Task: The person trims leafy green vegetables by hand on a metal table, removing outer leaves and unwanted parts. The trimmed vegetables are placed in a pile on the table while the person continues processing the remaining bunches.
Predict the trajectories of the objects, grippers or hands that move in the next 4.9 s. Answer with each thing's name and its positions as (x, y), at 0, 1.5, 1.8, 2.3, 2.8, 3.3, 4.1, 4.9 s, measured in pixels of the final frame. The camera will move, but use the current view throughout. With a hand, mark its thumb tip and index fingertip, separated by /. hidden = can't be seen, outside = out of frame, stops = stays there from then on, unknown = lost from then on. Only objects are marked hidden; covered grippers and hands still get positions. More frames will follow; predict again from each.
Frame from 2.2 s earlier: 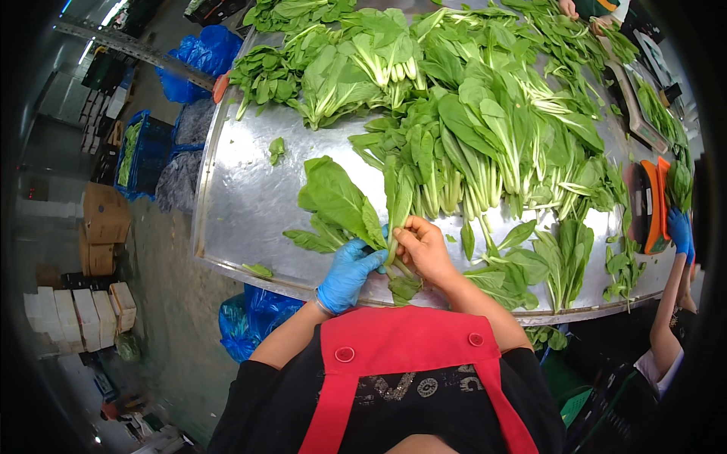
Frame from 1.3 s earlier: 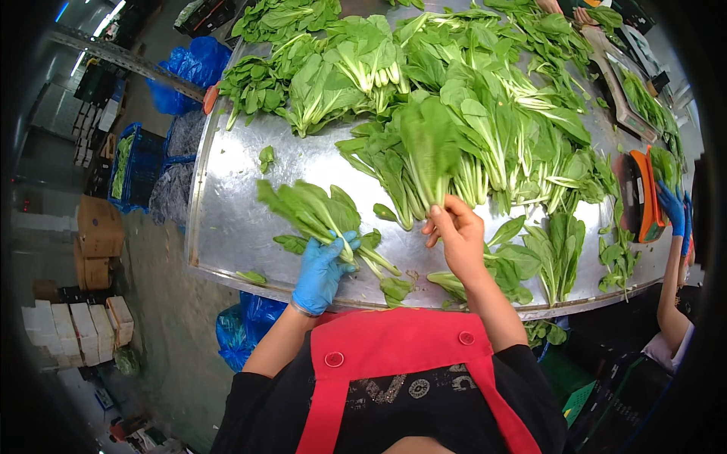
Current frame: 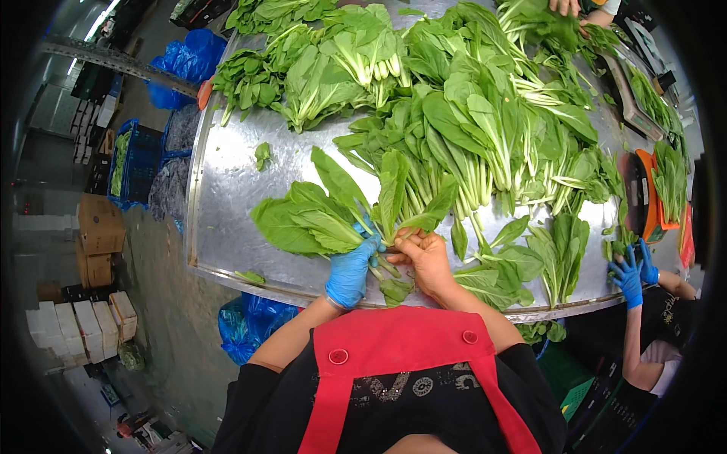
bunch of trimmed leafy greens: (309, 225) (295, 242) (305, 248) (269, 222) (271, 234) (297, 255) (292, 227) (304, 220)
bok choy plant with splayed leaves: (389, 204) (359, 209) (376, 210) (318, 207) (342, 209) (361, 194) (317, 192) (334, 185)
left hand: (375, 241)/(374, 231) (356, 246)/(356, 232) (368, 248)/(367, 241) (335, 228)/(332, 217) (336, 232)/(334, 222) (355, 243)/(354, 224) (345, 235)/(351, 222) (356, 240)/(365, 228)
right hand: (400, 241)/(399, 235) (374, 236)/(378, 227) (382, 231)/(380, 236) (377, 276)/(383, 256) (373, 275)/(371, 264) (370, 235)/(367, 232) (367, 258)/(362, 237) (399, 221)/(402, 212)

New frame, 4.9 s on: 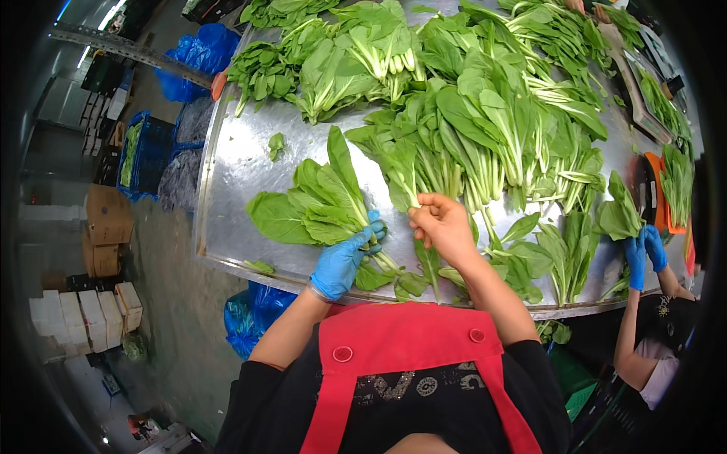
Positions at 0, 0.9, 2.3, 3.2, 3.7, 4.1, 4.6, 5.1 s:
bunch of trimmed leafy greens: (316, 210) (309, 214) (288, 204) (308, 217) (350, 204) (348, 200) (355, 222) (356, 200)
leafy bok choy plant: (400, 173) (393, 174) (324, 182) hidden hidden hidden hidden hidden
small bok choy plant: hidden hidden (402, 173) (394, 199) (387, 193) (377, 186) hidden hidden
small bok choy plant: hidden hidden hidden hidden hidden (476, 169) (390, 209) (380, 187)
left hand: (367, 231)/(376, 219) (379, 239)/(375, 229) (338, 223)/(331, 212) (371, 243)/(373, 228) (388, 250)/(390, 235) (379, 226)/(383, 208) (391, 252)/(394, 240) (379, 213)/(397, 208)
right hand: (411, 213)/(413, 204) (399, 231)/(403, 223) (391, 241)/(400, 236) (393, 234)/(386, 227) (406, 240)/(410, 230) (472, 196)/(485, 175) (411, 234)/(412, 228) (489, 193)/(505, 180)

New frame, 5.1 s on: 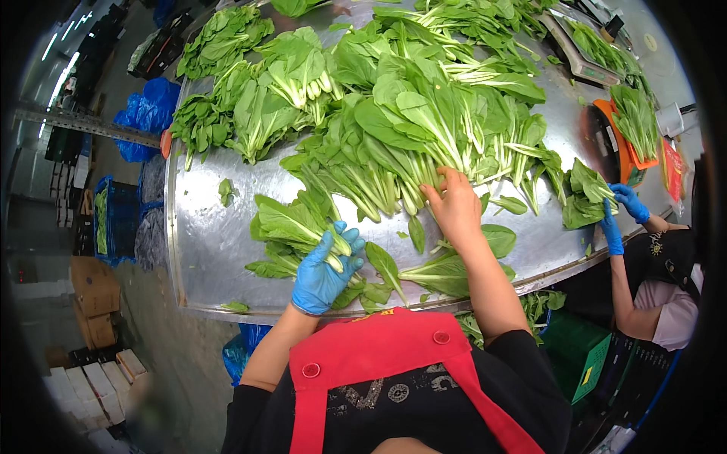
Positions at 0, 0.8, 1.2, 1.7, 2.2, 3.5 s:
bunch of trimmed leafy greens: (301, 227) (304, 209) (303, 218) (293, 229) (239, 228) (298, 235)
long-stemmed bok choy plant: (434, 125) (436, 123) (403, 151) (324, 200) (245, 179) hidden
broad-leaved bok choy plant: (398, 131) (398, 131) (398, 131) (398, 131) (398, 131) (313, 186)
left hand: (325, 234)/(342, 226) (342, 226)/(346, 233) (354, 235)/(361, 230) (356, 244)/(358, 237) (274, 226)/(278, 213) (362, 245)/(364, 229)
right hand: (430, 189)/(443, 172) (467, 154)/(458, 159) (423, 208)/(418, 199) (377, 252)/(373, 241) (423, 228)/(418, 212) (385, 241)/(384, 221)

